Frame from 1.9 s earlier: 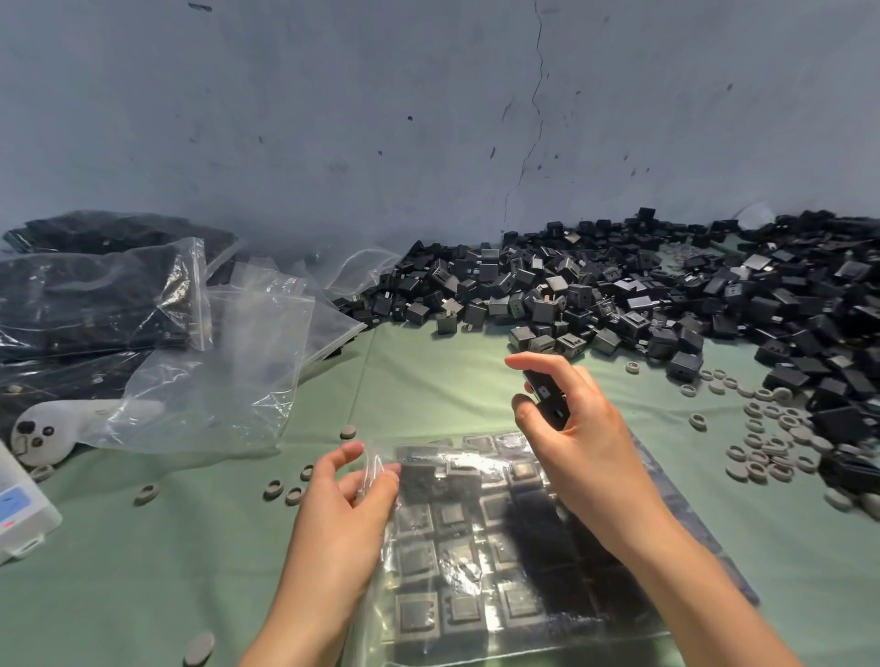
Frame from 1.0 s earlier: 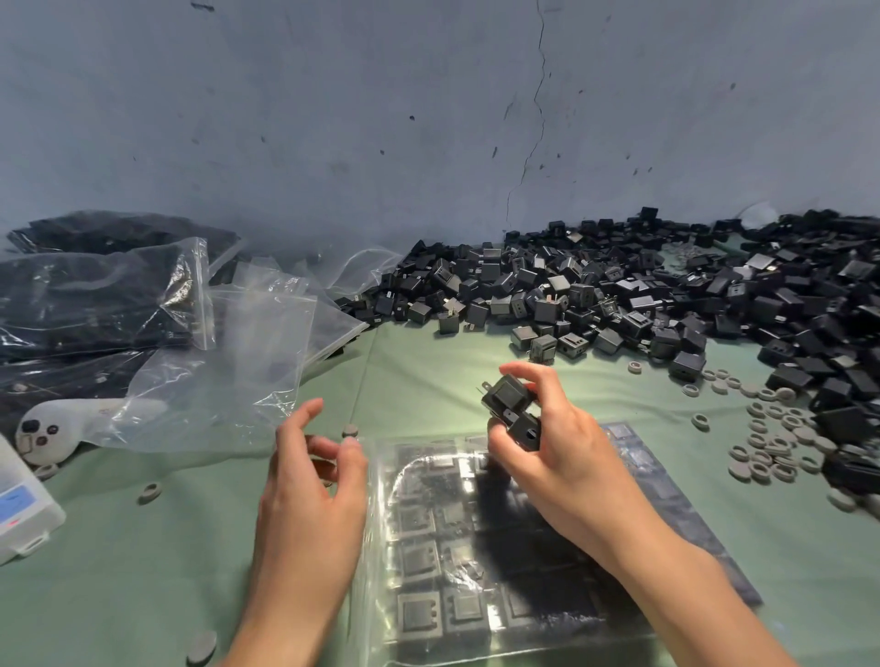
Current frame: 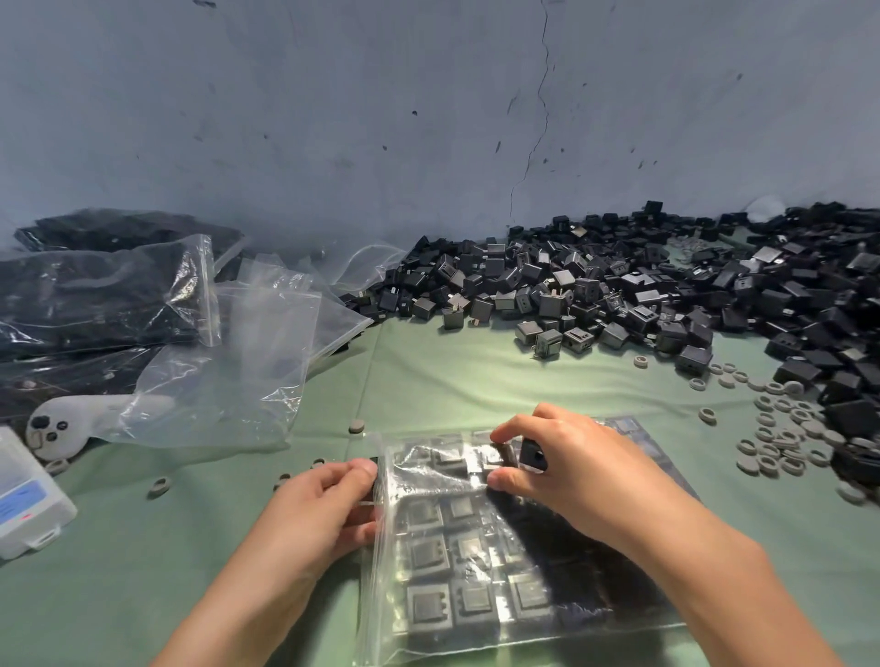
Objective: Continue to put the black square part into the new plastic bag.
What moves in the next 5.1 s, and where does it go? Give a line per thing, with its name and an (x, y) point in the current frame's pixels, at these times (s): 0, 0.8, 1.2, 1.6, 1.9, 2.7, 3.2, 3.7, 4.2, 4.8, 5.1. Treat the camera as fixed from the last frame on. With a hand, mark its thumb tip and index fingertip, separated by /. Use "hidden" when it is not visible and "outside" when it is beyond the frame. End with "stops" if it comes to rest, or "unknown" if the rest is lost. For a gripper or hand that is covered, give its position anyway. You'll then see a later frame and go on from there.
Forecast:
black square charger block: (369, 474) (411, 456) (416, 461) (422, 462) (427, 459) (432, 459) stops
black square charger block: (533, 455) (541, 454) (524, 456) (514, 457) (508, 458) (494, 461) (490, 463) (489, 463) (494, 462) (524, 452) (523, 455)
left hand: (373, 467)/(385, 471) (412, 459)/(412, 472) (403, 466)/(412, 487) (409, 463)/(428, 479) (408, 457)/(419, 486) (397, 466)/(411, 455) (394, 469)/(415, 460) (408, 468)/(418, 469) (409, 463)/(415, 456) (412, 469)/(421, 452) (407, 466)/(424, 459)
right hand: (478, 479)/(483, 427) (503, 457)/(494, 416) (474, 470)/(471, 421) (466, 469)/(460, 429) (462, 469)/(452, 428) (454, 465)/(447, 426) (453, 465)/(446, 425) (455, 465)/(443, 425) (464, 471)/(454, 434) (488, 468)/(476, 420) (487, 465)/(467, 415)

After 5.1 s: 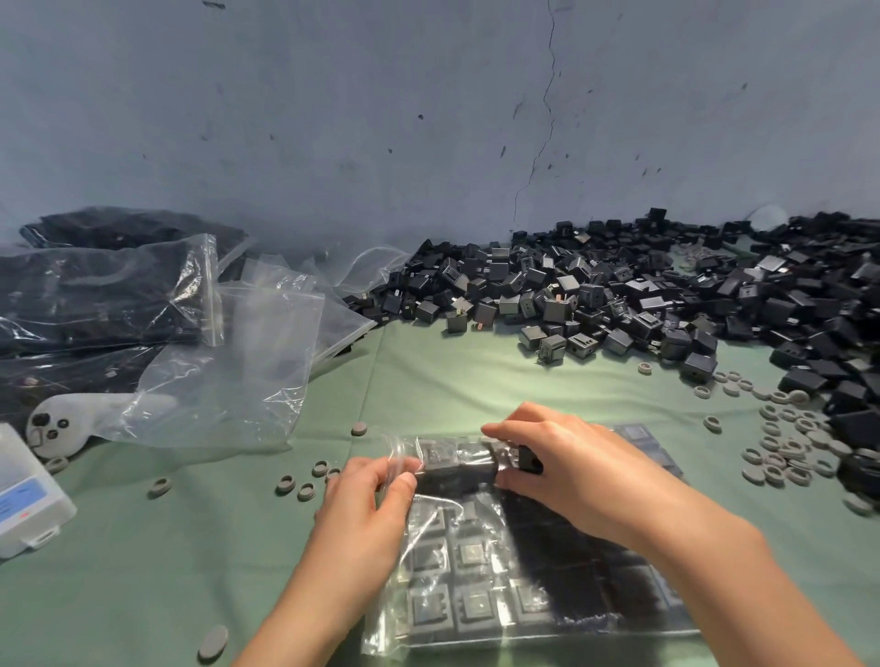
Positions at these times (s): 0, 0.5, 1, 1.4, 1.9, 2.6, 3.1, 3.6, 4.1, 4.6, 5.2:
clear zip bag with rows of black parts: (550, 539) (550, 543) (554, 539) (554, 539) (554, 539) (544, 543) (545, 547) (538, 547) (519, 545) stops
black square charger block: (528, 461) (541, 413) (483, 406) (414, 405) (353, 465) (388, 471) (428, 469) (454, 480) hidden hidden hidden
black square charger block: hidden hidden (544, 482) (562, 439) (579, 399) (568, 375) (573, 371) (571, 375) (609, 340) (669, 365) (613, 381)
left hand: (411, 470)/(429, 463) (417, 468)/(435, 460) (413, 419)/(416, 391) (441, 420)/(415, 361) (350, 494)/(355, 459) (412, 493)/(411, 450) (423, 462)/(402, 452) (403, 461)/(406, 456) (389, 361)/(379, 341) (556, 319)/(525, 329) (658, 310)/(613, 340)
right hand: (492, 471)/(472, 419) (491, 406)/(483, 374) (479, 391)/(468, 346) (453, 369)/(400, 413) (596, 359)/(561, 352) (551, 368)/(552, 348) (549, 372)/(552, 345) (548, 371)/(552, 346) (630, 310)/(599, 326) (676, 344)/(671, 335) (640, 339)/(609, 328)

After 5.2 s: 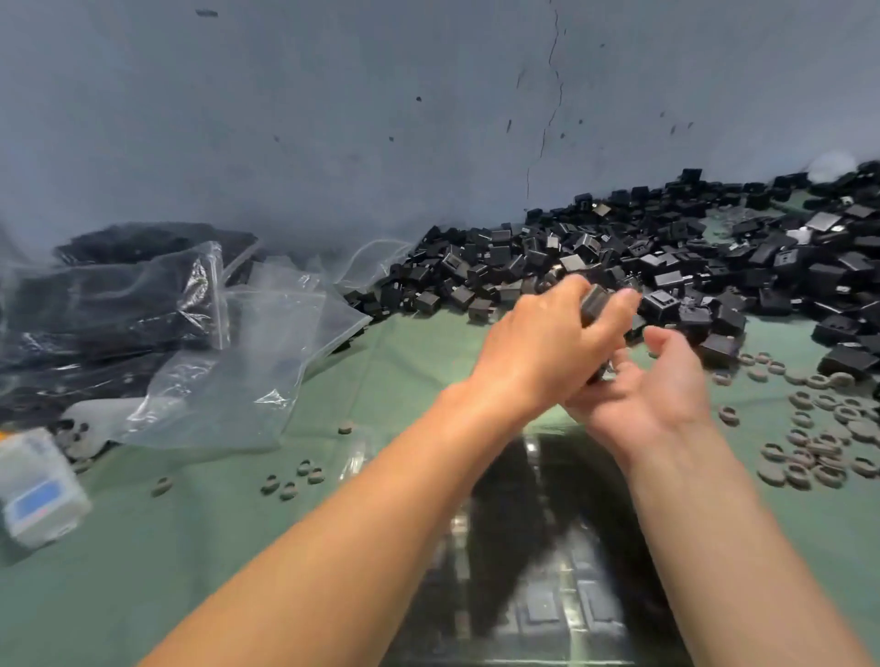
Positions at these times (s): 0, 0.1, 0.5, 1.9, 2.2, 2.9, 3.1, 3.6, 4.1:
clear zip bag with rows of black parts: (516, 557) (516, 557) (516, 557) (526, 525) (517, 527) (509, 502) stops
handful of black charger blocks: (594, 304) (600, 327) (603, 403) (633, 421) (627, 396) (663, 359) (709, 348) (720, 350) (721, 357)
left hand: (634, 291)/(591, 326) (638, 311)/(589, 338) (280, 362)/(282, 361) (364, 445)/(357, 450) (365, 443)/(364, 444) (451, 316)/(435, 294) (503, 295)/(474, 273) (634, 346)/(570, 289) (631, 334)/(599, 291)
right hand: (626, 323)/(593, 313) (611, 330)/(584, 319) (606, 358)/(604, 343) (643, 373)/(623, 354) (631, 344)/(611, 326) (666, 310)/(654, 299) (715, 301)/(704, 293) (726, 307)/(716, 294) (730, 315)/(719, 303)

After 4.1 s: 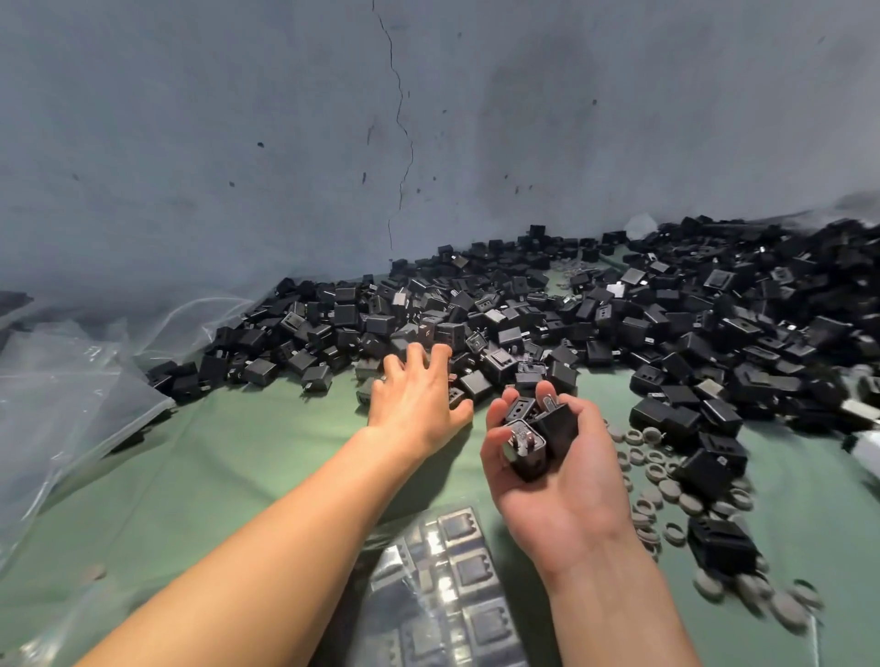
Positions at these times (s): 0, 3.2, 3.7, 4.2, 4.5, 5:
clear zip bag with rows of black parts: (426, 602) outside outside outside stops
handful of black charger blocks: (538, 435) hidden hidden (454, 562) (341, 609) (363, 604)
black square charger block: hidden hidden hidden (403, 569) outside outside
left hand: (474, 398)/(442, 353) outside outside/(23, 647) outside outside outside

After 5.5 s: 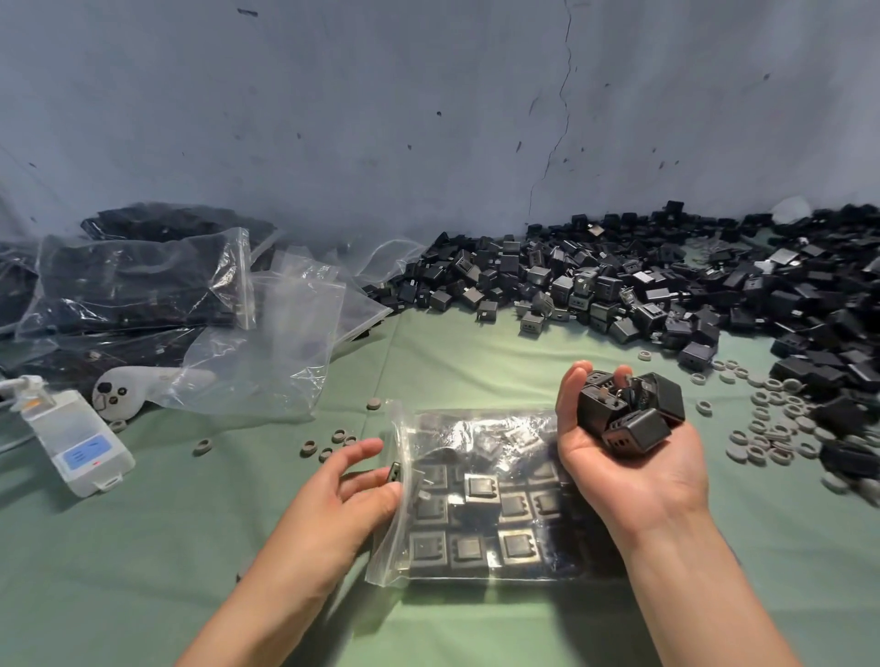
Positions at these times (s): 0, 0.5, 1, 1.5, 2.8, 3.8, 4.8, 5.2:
handful of black charger blocks: (630, 410) (626, 410) (627, 412) (620, 412) (609, 413) (600, 414) (610, 412) (642, 413)
black square charger block: (395, 476) (413, 480) (432, 485) (464, 478) hidden hidden hidden hidden
black square charger block: hidden hidden hidden hidden (572, 396) (564, 397) (361, 465) (434, 463)
left hand: (407, 497)/(388, 451) (398, 469)/(405, 468) (415, 470)/(401, 420) (415, 465)/(396, 412) (392, 506)/(411, 448) (429, 456)/(426, 410) (352, 449)/(363, 450) (422, 434)/(432, 463)
right hand: (641, 375)/(625, 359) (636, 371)/(619, 359) (636, 374)/(619, 360) (635, 376)/(612, 361) (614, 376)/(599, 366) (601, 378)/(589, 365) (607, 363)/(573, 366) (638, 368)/(614, 368)

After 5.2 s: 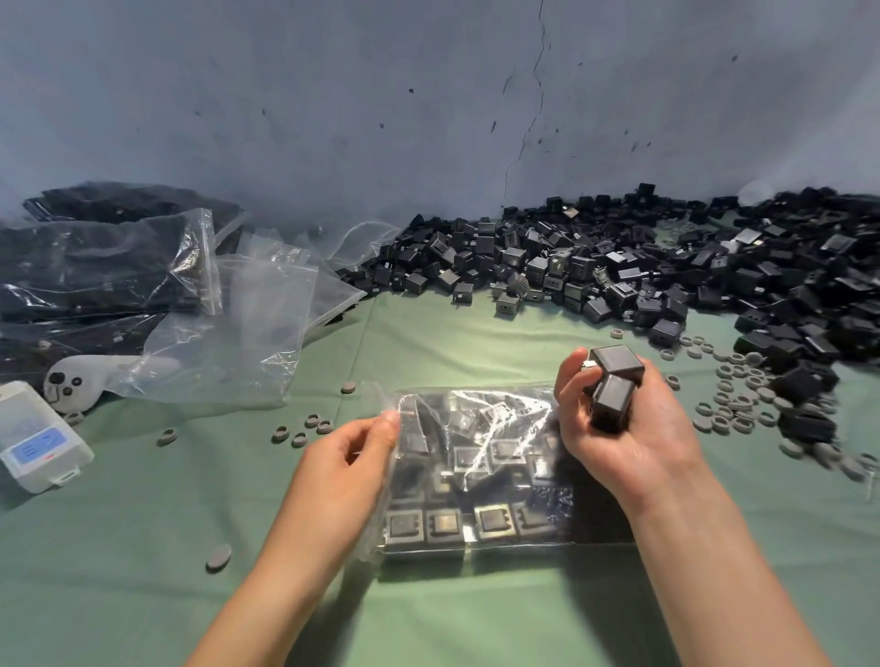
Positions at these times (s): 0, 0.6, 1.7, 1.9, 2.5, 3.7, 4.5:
clear zip bag with rows of black parts: (509, 468) (512, 467) (512, 472) (512, 470) (514, 468) (553, 455) (553, 455)
handful of black charger blocks: (613, 386) (616, 379) (540, 393) (558, 387) (566, 389) (654, 335) (662, 340)
black square charger block: (408, 443) (442, 471) hidden hidden hidden hidden hidden
black square charger block: hidden hidden (344, 439) (385, 445) (433, 449) hidden hidden
left hand: (395, 414)/(406, 442) (404, 441)/(371, 401) (356, 449)/(326, 425) (392, 461)/(384, 432) (394, 442)/(390, 406) (528, 298)/(480, 258) (521, 303)/(498, 283)
right hand: (609, 342)/(586, 343) (625, 347)/(590, 340) (523, 324)/(506, 337) (552, 322)/(535, 332) (563, 325)/(545, 332) (680, 306)/(662, 305) (683, 314)/(672, 309)

